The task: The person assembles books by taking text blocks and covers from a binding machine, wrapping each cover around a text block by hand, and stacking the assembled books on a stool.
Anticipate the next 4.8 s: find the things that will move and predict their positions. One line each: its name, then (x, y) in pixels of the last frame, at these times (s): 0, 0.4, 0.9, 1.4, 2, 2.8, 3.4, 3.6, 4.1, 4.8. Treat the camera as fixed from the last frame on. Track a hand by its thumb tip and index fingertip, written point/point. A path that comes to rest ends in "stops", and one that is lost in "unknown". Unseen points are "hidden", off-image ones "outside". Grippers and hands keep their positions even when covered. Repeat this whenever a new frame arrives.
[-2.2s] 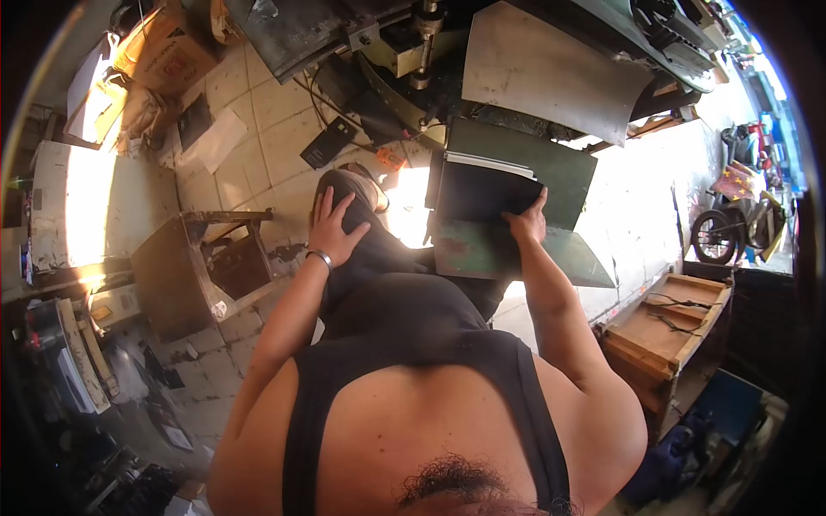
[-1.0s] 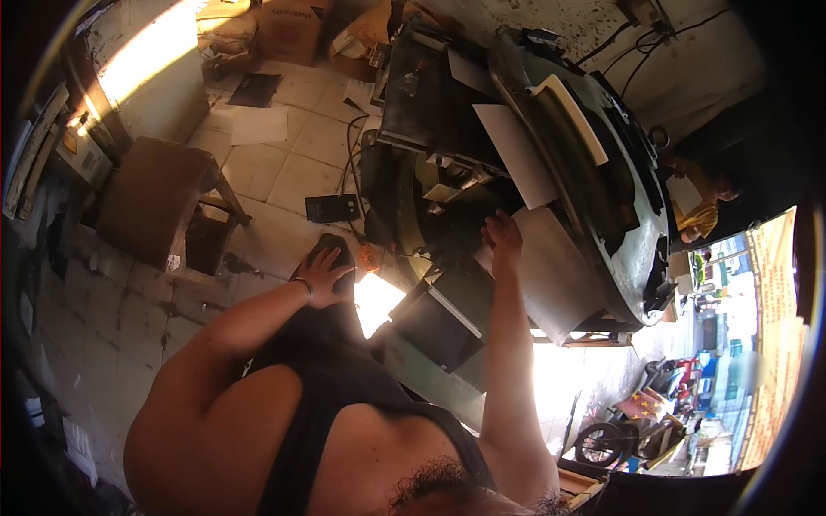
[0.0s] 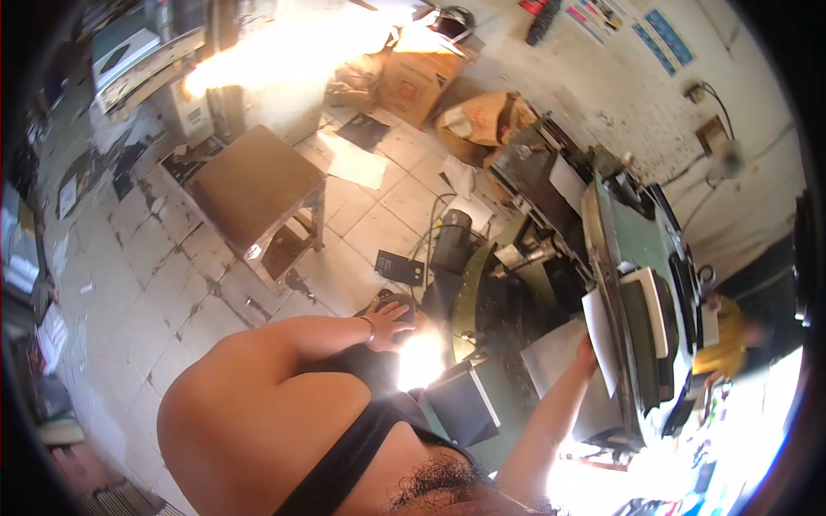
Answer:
black-covered book: (645, 312) (645, 312) (597, 380) (548, 382) (480, 412) (480, 411) (477, 407) stops
right hand: (614, 332)/(614, 321) (627, 349)/(627, 335) (576, 392)/(576, 384) (545, 404)/(555, 395) (473, 431)/(504, 440) (468, 429)/(504, 438) (468, 426)/(504, 434) (484, 422)/(513, 435) (594, 334)/(599, 329) (629, 363)/(631, 343)

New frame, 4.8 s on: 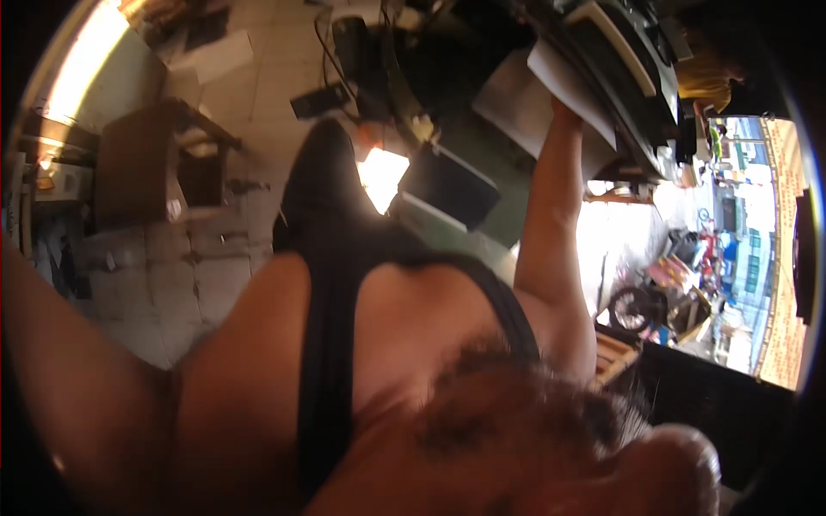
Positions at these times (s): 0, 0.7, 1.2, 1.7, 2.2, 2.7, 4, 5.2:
black-covered book: (614, 49) (538, 126) (455, 193) (459, 191) stops
black-covered book: hidden hidden hidden hidden hidden outside outside (594, 119)
left hand: (350, 75)/(352, 49) (311, 80)/(313, 55) (310, 87)/(310, 64) (308, 88)/(309, 62) (304, 76)/(305, 47) unknown
right hand: (603, 84)/(594, 61) (537, 149)/(532, 147) (477, 205)/(517, 219) (454, 213)/(511, 205) (455, 213)/(514, 207) (486, 196)/(525, 207) (592, 61)/(584, 41) (571, 135)/(572, 127)

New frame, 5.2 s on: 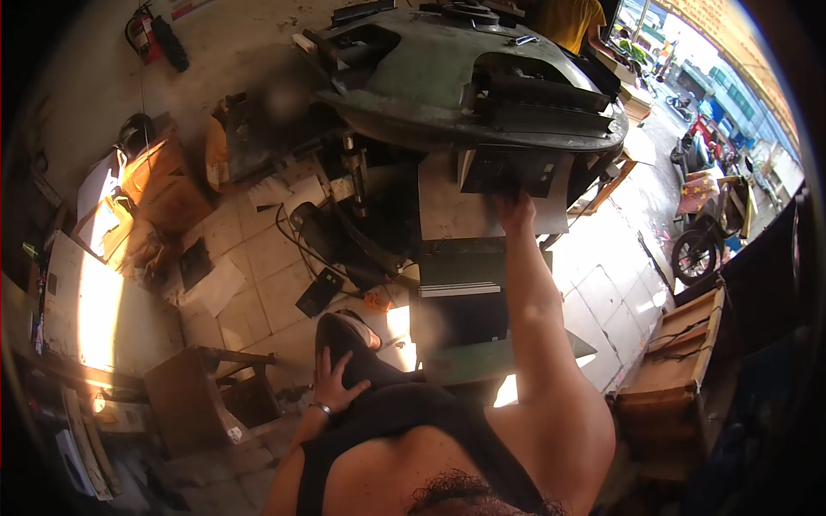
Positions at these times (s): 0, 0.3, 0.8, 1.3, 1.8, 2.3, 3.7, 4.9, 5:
black-covered book: (507, 172) (486, 203) (380, 289) (357, 299) (330, 305) (410, 310) (438, 297) hidden hidden
black-covered book: hidden hidden hidden hidden hidden hidden (490, 103) (473, 297) (466, 316)
left hand: (369, 386)/(348, 353) (365, 382)/(347, 348) (367, 305)/(333, 264) (322, 305)/(335, 290) (301, 315)/(319, 299) (334, 337)/(358, 324) (306, 123)/(287, 113) (358, 353)/(346, 331) (357, 353)/(346, 331)
right hand: (518, 189)/(514, 181) (506, 215)/(511, 209) (428, 283)/(432, 265) (422, 311)/(424, 287) (409, 320)/(410, 309) (466, 295)/(465, 282) (507, 155)/(487, 141) (502, 305)/(521, 308) (504, 309)/(531, 313)

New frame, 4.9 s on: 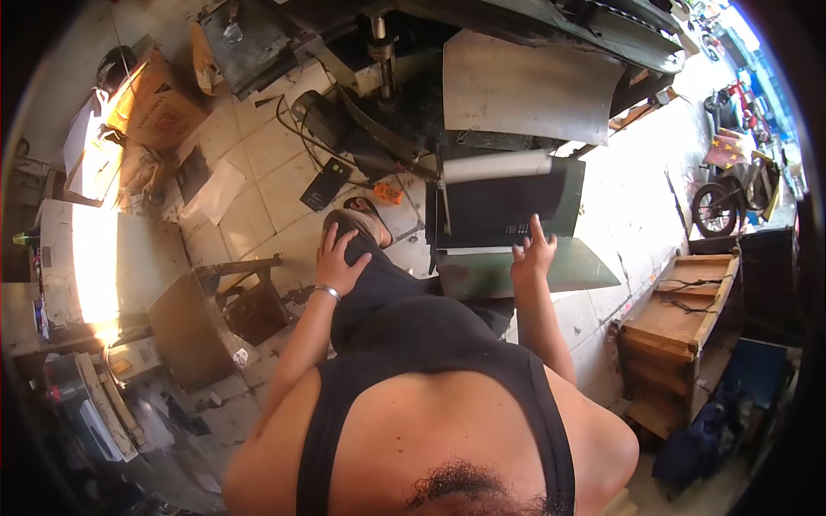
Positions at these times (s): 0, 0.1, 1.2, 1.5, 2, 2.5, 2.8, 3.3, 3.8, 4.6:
black-covered book: (501, 201) (491, 221) (506, 230) (498, 229) (489, 229) (491, 227) (491, 226) (479, 226) (479, 226) hidden
black-covered book: hidden hidden hidden hidden hidden hidden hidden outside (517, 127) (489, 227)
left hand: (368, 257)/(355, 232) (367, 257)/(354, 232) (441, 219)/(432, 216) (433, 219)/(425, 219) (436, 206)/(419, 198) (450, 240)/(419, 205) (448, 249)/(419, 202) (450, 256)/(416, 199) (399, 241)/(372, 211) (414, 239)/(398, 218)
right hand: (533, 215)/(551, 220) (534, 219)/(560, 227) (539, 244)/(547, 236) (531, 245)/(539, 237) (524, 242)/(531, 234) (524, 239)/(530, 232) (525, 239)/(532, 232) (530, 170)/(528, 167) (530, 148)/(529, 145) (527, 215)/(545, 191)

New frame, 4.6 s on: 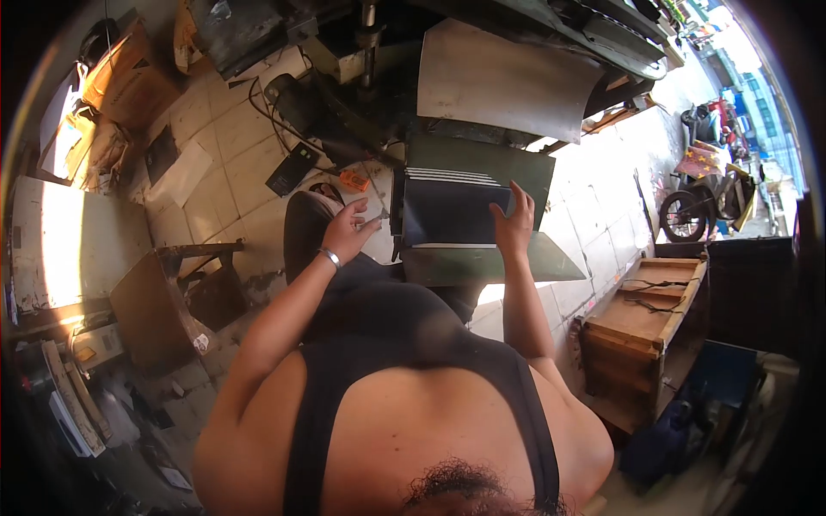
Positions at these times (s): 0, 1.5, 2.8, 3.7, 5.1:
black-covered book: hidden hidden outside (506, 73) (465, 219)
left hand: (378, 224)/(364, 202) (338, 211)/(321, 184) (334, 221)/(314, 196) stops
right hand: (494, 205)/(514, 182) (487, 220)/(502, 211) (508, 9)/outside (520, 104)/(518, 101) (492, 239)/(507, 227)

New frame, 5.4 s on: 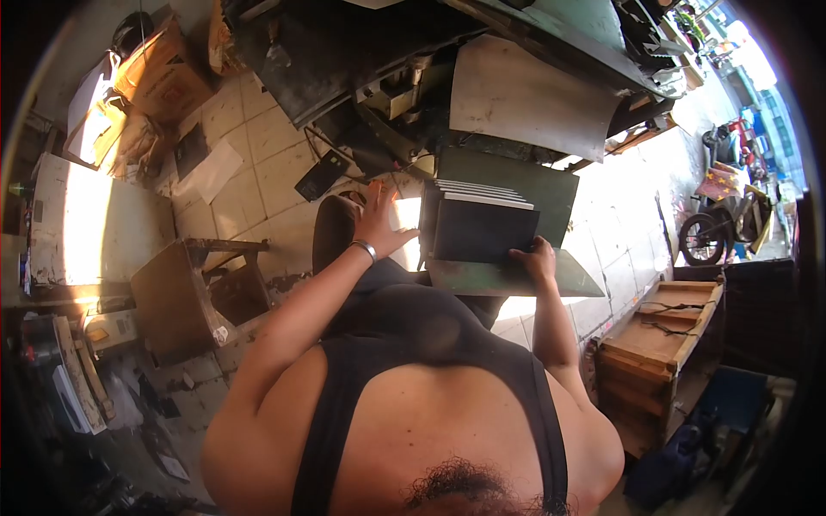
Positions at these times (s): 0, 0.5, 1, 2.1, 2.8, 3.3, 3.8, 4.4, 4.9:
black-covered book: hidden hidden outside outside (534, 92) (499, 191) (484, 232) stops
left hand: (414, 233)/(392, 183) (440, 261)/(417, 200) (441, 259)/(412, 200) (379, 253)/(354, 219) (375, 251)/(354, 220) (373, 251)/(354, 220) (422, 246)/(396, 208) (440, 249)/(416, 221) (409, 235)/(385, 198)
right hand: (512, 253)/(530, 243) (510, 254)/(534, 235) (464, 253)/(468, 199) (552, 41)/(540, 23) (541, 115)/(542, 115) (525, 163)/(511, 146) (518, 246)/(536, 230) (513, 247)/(527, 232) (520, 239)/(540, 215)

